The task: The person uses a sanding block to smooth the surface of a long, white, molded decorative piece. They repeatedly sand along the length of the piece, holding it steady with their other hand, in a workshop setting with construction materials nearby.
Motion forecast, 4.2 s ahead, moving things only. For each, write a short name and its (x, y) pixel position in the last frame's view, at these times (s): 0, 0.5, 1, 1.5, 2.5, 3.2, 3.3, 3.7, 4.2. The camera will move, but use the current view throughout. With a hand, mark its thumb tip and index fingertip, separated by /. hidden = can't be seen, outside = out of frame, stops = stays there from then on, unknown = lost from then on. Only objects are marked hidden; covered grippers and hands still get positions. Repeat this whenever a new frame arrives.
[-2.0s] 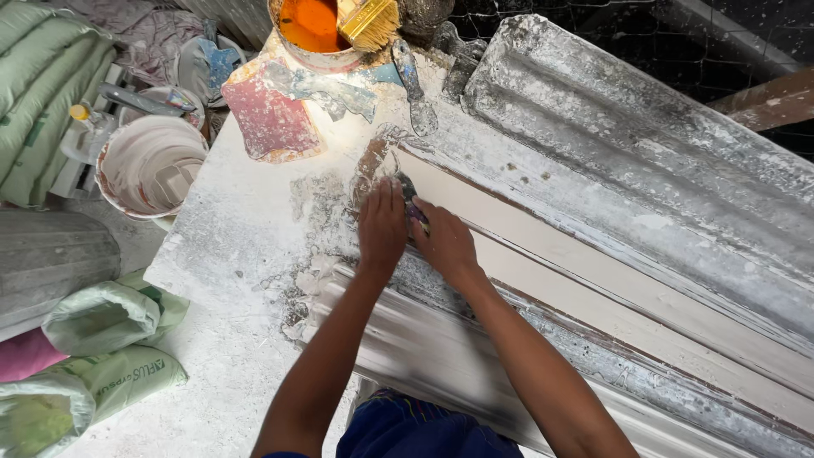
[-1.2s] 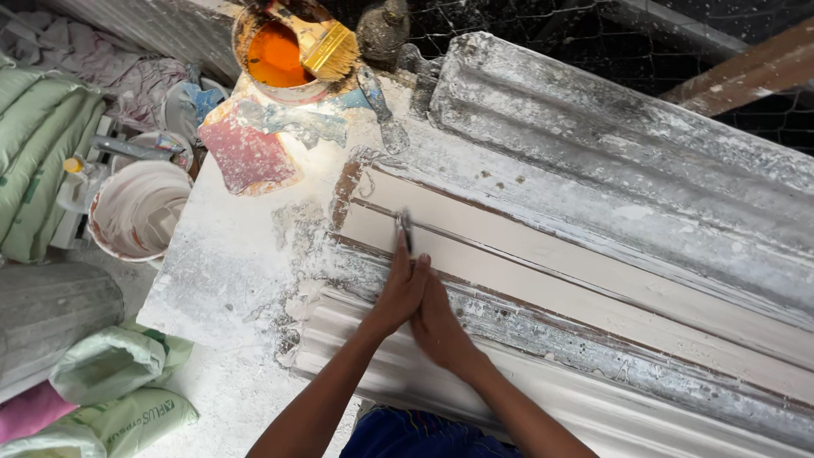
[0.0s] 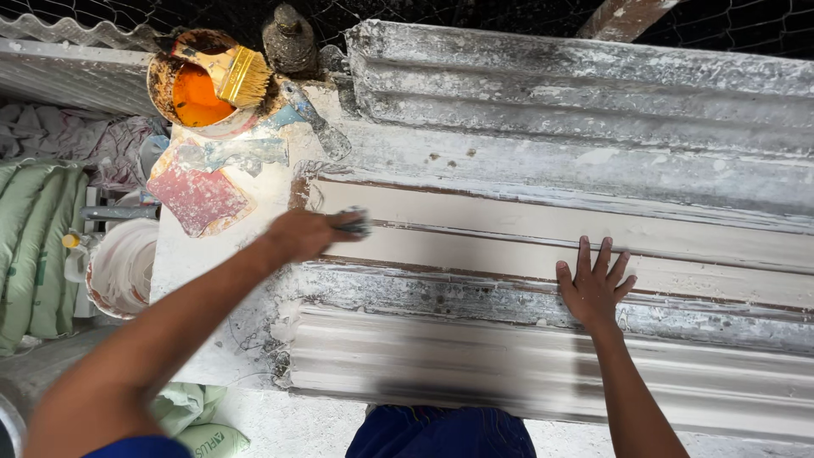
metal scraper with purple and yellow handle: (346, 228) (371, 224) (374, 221) (451, 223) (551, 237) (675, 250) (672, 250) (704, 253) (698, 249)
left hand: (319, 239)/(355, 239) (344, 235)/(376, 237) (373, 232)/(400, 241) (440, 230)/(466, 241) (541, 247)/(560, 257) (658, 261)/(681, 266) (655, 269)/(681, 272) (700, 263)/(704, 258) (686, 260)/(698, 267)
right hand: (560, 265)/(585, 241) (562, 263)/(586, 238) (563, 266)/(586, 240) (566, 265)/(590, 240) (656, 271)/(687, 252) (774, 289)/(795, 265) (774, 287)/(793, 263) (765, 290)/(783, 267) (763, 288)/(780, 265)

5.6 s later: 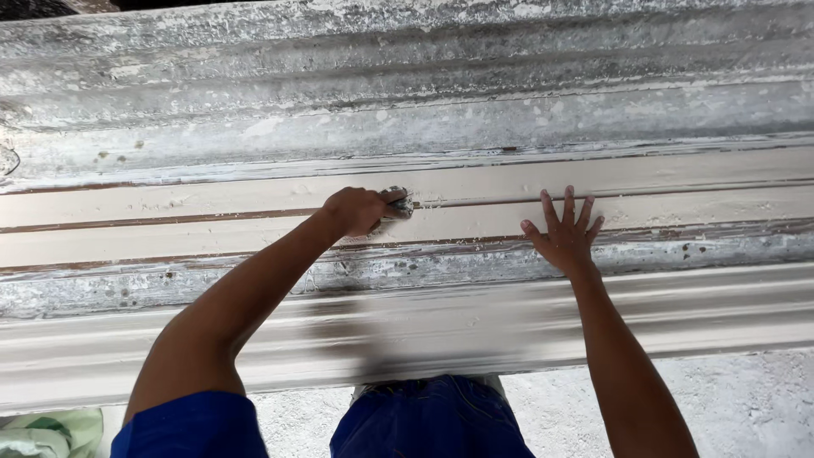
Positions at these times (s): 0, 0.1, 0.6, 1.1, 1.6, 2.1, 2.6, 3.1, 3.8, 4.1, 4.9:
metal scraper with purple and yellow handle: (390, 204) (380, 207) (392, 211) (434, 201) (515, 204) (535, 207) (597, 213) (603, 205) (650, 207) (670, 194) (684, 202)
left hand: (365, 220)/(401, 221) (359, 223)/(395, 224) (376, 224)/(407, 225) (433, 222)/(441, 220) (507, 218)/(525, 221) (521, 229)/(550, 224) (580, 229)/(616, 228) (582, 221)/(607, 208) (622, 222)/(652, 223) (653, 213)/(680, 210) (673, 214)/(698, 215)
right hand: (523, 228)/(543, 195) (524, 230)/(543, 196) (517, 228)/(539, 195) (518, 224)/(538, 189) (576, 227)/(609, 189) (723, 211)/(738, 181) (717, 226)/(734, 193) (727, 226)/(747, 193) (720, 235)/(733, 199) outside outside

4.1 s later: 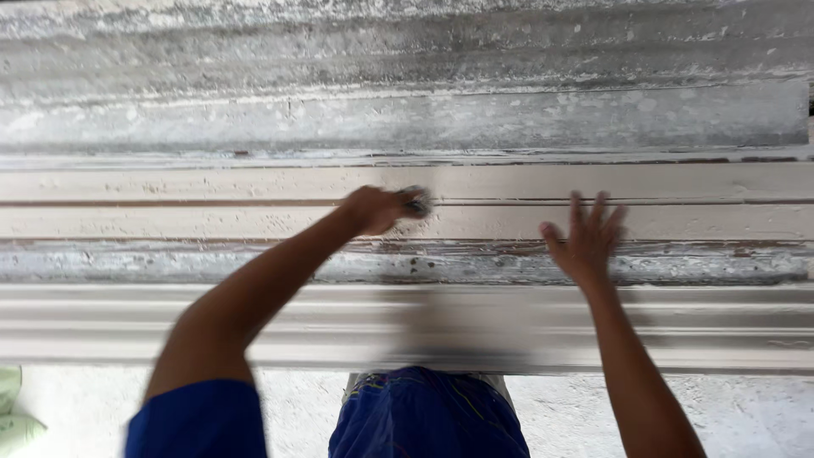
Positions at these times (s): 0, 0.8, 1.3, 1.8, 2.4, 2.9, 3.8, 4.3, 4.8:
metal scraper with purple and yellow handle: (410, 204) (420, 213) (469, 210) (554, 210) (592, 213) (632, 207) (641, 211) (667, 214) (736, 215)
left hand: (391, 222)/(421, 220) (405, 225)/(436, 226) (461, 225)/(491, 223) (544, 226)/(573, 222) (584, 228)/(612, 226) (623, 220)/(651, 225) (634, 224)/(661, 227) (669, 225)/(686, 233) (726, 225)/(745, 230)
right hand: (541, 232)/(574, 198) (577, 232)/(612, 198) (671, 244)/(674, 239) (797, 226)/outside (794, 234)/outside (804, 233)/outside (813, 240)/outside outside outside

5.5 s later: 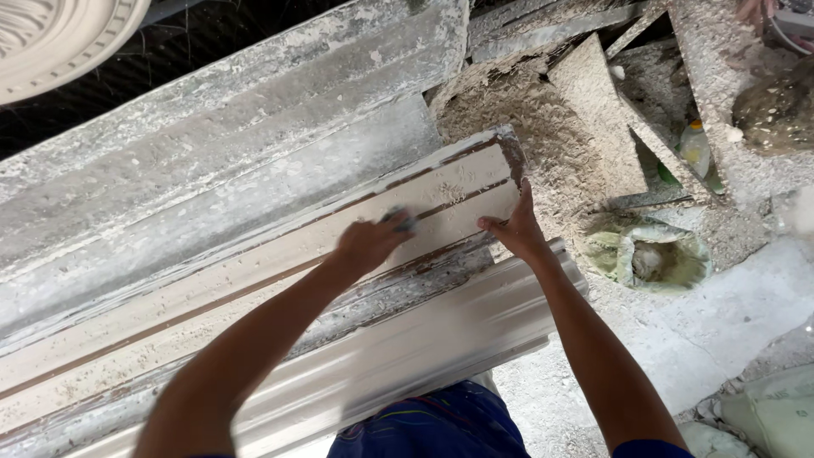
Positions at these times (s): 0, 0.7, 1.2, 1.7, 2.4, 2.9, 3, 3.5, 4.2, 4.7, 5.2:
metal scraper with purple and yellow handle: (396, 223) (469, 189) (489, 192) (431, 141) (396, 140) (173, 373) outside outside outside outside outside
left hand: (407, 237)/(424, 231) (474, 210)/(477, 196) (486, 217)/(501, 203) (443, 118)/(431, 129) (395, 154)/(410, 140) (178, 389)/(169, 366) outside outside outside outside outside
right hand: (478, 223)/(528, 180) (477, 225)/(520, 191) (490, 224)/(517, 203) (484, 225)/(521, 205) (481, 223)/(514, 203) (451, 252)/(479, 226) (412, 277)/(429, 260) outside outside outside outside

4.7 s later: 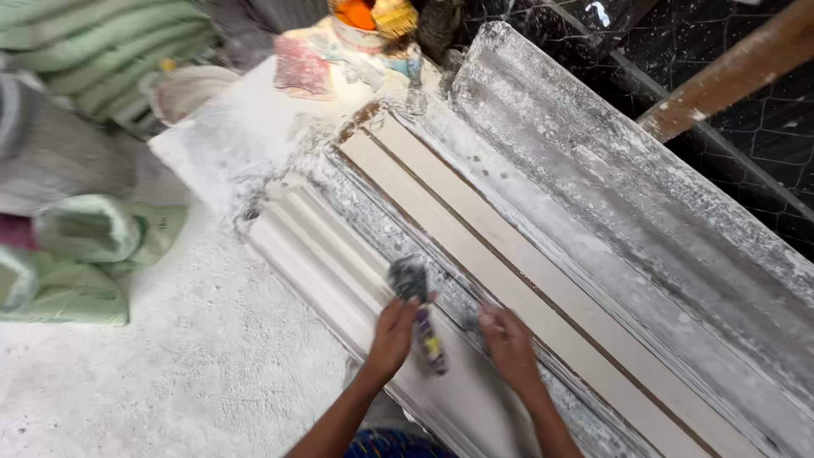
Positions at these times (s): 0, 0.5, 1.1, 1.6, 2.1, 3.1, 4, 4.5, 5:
metal scraper with purple and yellow handle: (418, 312) (432, 161) (417, 125) (412, 132) (407, 121) (400, 113) (380, 82) (395, 88) (398, 93)
left hand: (414, 299)/(429, 297) (418, 161)/(424, 137) (410, 134)/(413, 111) (405, 126)/(409, 107) (402, 131)/(406, 108) (391, 109)/(393, 91) (360, 88)/(388, 101) (378, 92)/(395, 112) (387, 90)/(407, 120)
right hand: (480, 314)/(484, 295) (426, 171)/(438, 167) (409, 129)/(419, 120) (405, 129)/(415, 119) (403, 124)/(412, 117) (390, 104)/(397, 98) (522, 298)/(552, 298) (530, 322)/(562, 325) (530, 322)/(560, 327)

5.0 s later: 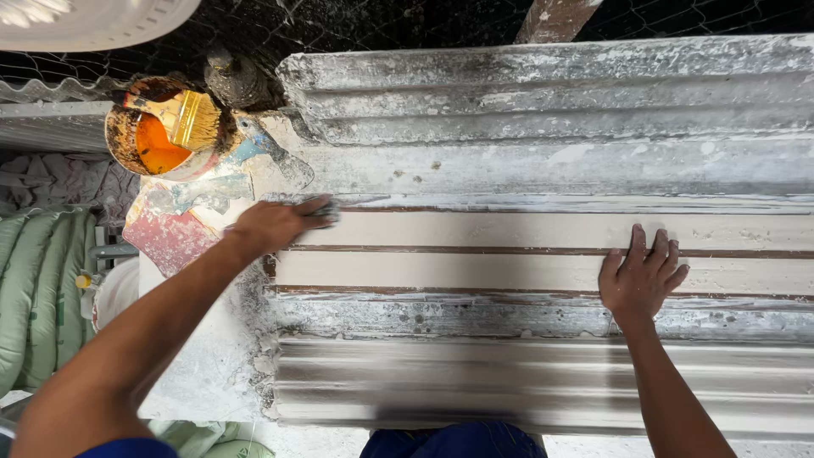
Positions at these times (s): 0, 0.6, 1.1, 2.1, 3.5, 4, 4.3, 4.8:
metal scraper with purple and yellow handle: (315, 212) (411, 192) (430, 198) (501, 206) (619, 186) (682, 206) (618, 202) (616, 206)
left hand: (306, 221)/(346, 222) (404, 208)/(404, 205) (408, 209)/(402, 205) (488, 214)/(508, 209) (616, 206)/(593, 204) (677, 215)/(685, 214) (625, 219)/(618, 194) (604, 217)/(628, 217)
right hand: (614, 251)/(636, 228) (604, 249)/(625, 227) (609, 251)/(629, 228) (611, 255)/(635, 228) outside outside outside outside

